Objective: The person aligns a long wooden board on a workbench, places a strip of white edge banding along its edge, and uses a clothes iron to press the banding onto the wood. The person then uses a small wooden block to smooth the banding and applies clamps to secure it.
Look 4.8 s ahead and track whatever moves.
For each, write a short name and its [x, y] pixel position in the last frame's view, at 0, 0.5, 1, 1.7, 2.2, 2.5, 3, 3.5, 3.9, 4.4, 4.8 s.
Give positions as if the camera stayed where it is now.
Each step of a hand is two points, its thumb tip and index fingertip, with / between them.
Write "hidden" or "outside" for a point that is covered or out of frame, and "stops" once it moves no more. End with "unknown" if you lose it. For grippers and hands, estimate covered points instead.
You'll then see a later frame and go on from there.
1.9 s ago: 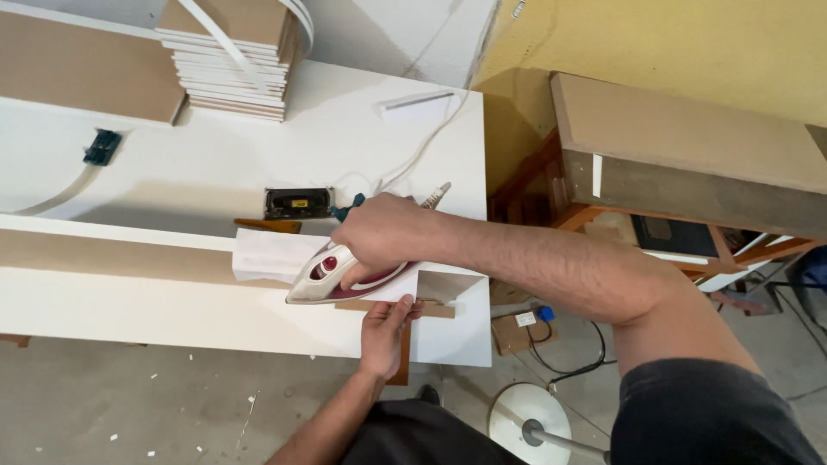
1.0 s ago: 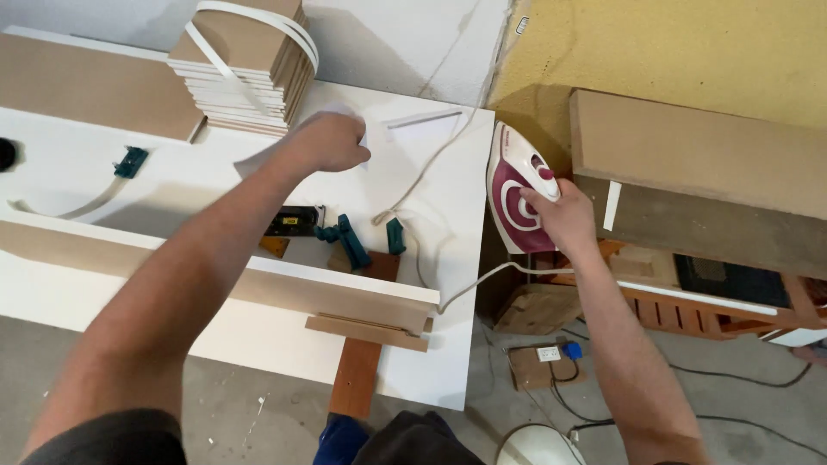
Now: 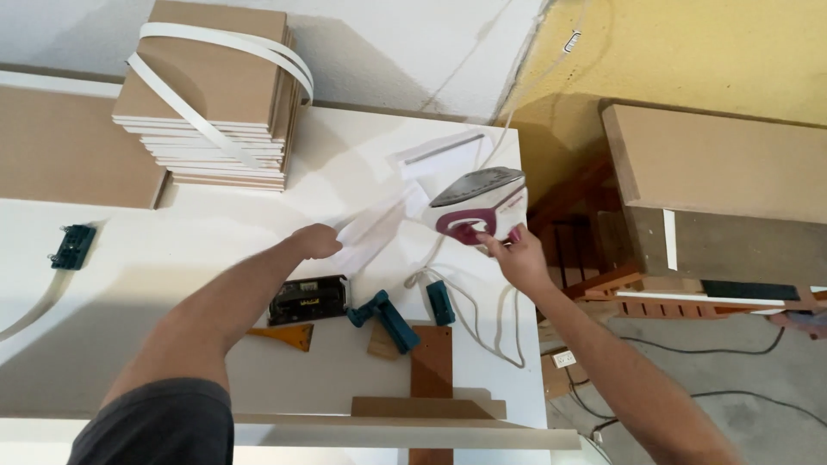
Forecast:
white and purple clothes iron: [481, 209] [421, 219] stops
small wooden block: [384, 341] [384, 341] [384, 341] [383, 347] [592, 455] outside outside outside outside outside outside
left hand: [338, 246]/[332, 239] [329, 236]/[322, 234] outside/[293, 401] outside/[290, 427] [284, 456]/[291, 410] [260, 455]/[280, 414] [282, 439]/[292, 424] [277, 436]/[283, 423] [261, 439]/[281, 399] [192, 443]/[214, 395] [108, 436]/[107, 395]
right hand: [482, 239]/[501, 238] [426, 240]/[441, 237] [446, 316]/[439, 310] [390, 346]/[372, 335] outside/[555, 410] outside/[559, 447] outside/[345, 445] outside/[437, 447] outside/[615, 451] outside/[521, 444] outside/[345, 432]

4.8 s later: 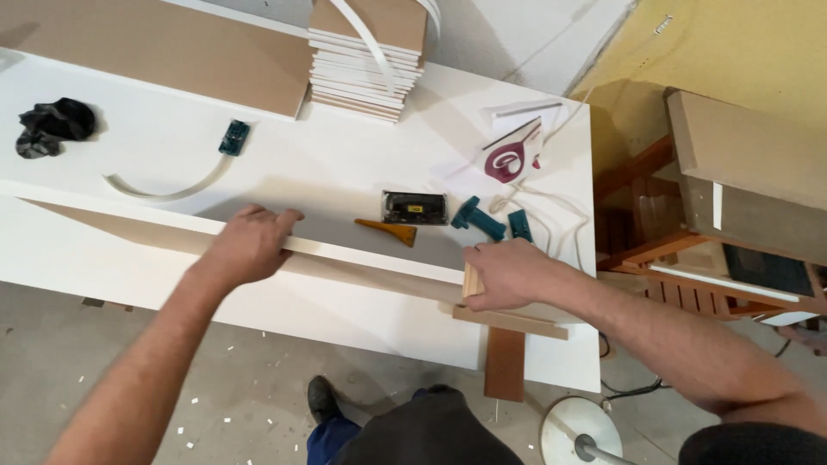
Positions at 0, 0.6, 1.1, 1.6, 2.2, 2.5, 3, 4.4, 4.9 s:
small wooden block: [473, 279] [294, 259] [495, 300] [424, 278] [172, 226] [67, 209] outside [336, 269] [17, 215]
left hand: [286, 256]/[291, 225] [296, 262]/[300, 240] [283, 263]/[289, 237] [193, 244]/[200, 207] [87, 221]/[77, 171] [111, 236]/[92, 194] [167, 237]/[171, 225] [96, 223]/[90, 214] [140, 240]/[139, 221]
right hand: [470, 308]/[472, 270] [304, 284]/[314, 244] [493, 323]/[498, 282] [424, 303]/[435, 276] [193, 253]/[227, 216] [99, 240]/[140, 204] outside/[42, 184] [348, 299]/[367, 261] [54, 239]/[100, 199]

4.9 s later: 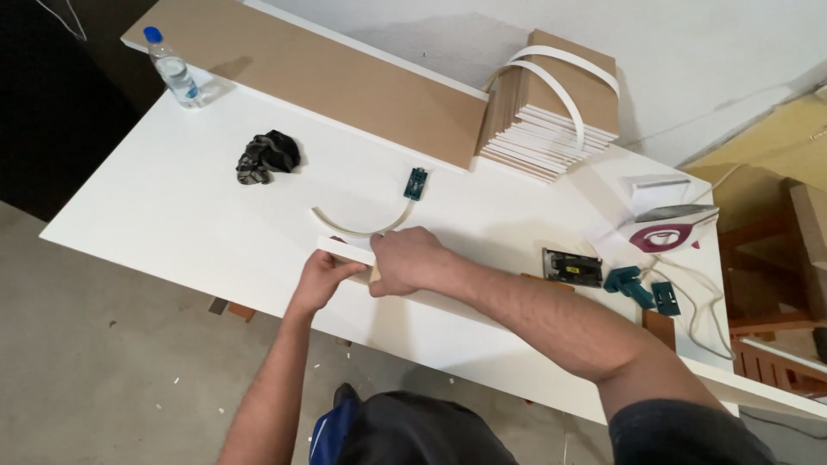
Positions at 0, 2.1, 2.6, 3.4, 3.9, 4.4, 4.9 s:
small wooden block: [376, 274] [690, 296] [558, 239] stops
teal edge banding end cutter with handle: [628, 285] [628, 285] [628, 285] [634, 273] [430, 321] [312, 274] [321, 243]
right hand: [369, 290]/[382, 251] [671, 315]/[673, 287] [555, 244]/[555, 229] [648, 287]/[650, 276] [436, 344]/[449, 313] [327, 293]/[332, 272] [335, 268]/[342, 246]

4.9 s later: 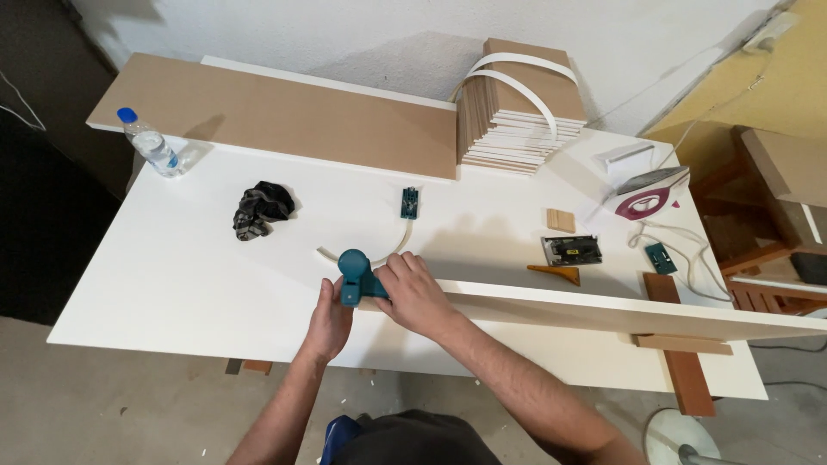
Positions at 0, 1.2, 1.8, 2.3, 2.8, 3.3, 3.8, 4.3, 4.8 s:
teal edge banding end cutter with handle: [360, 279] [344, 286] [444, 356] [520, 409] [823, 397] outside outside [812, 319] [810, 326]
left hand: [325, 275]/[365, 260] [348, 284]/[325, 268] unknown
right hand: [378, 299]/[381, 277] [371, 279]/[385, 274] [370, 304]/[389, 281] [547, 448]/[543, 442] [785, 455]/[804, 417] [810, 365]/[807, 360] [800, 334]/[798, 333] [792, 333]/[792, 334] outside/[821, 323]

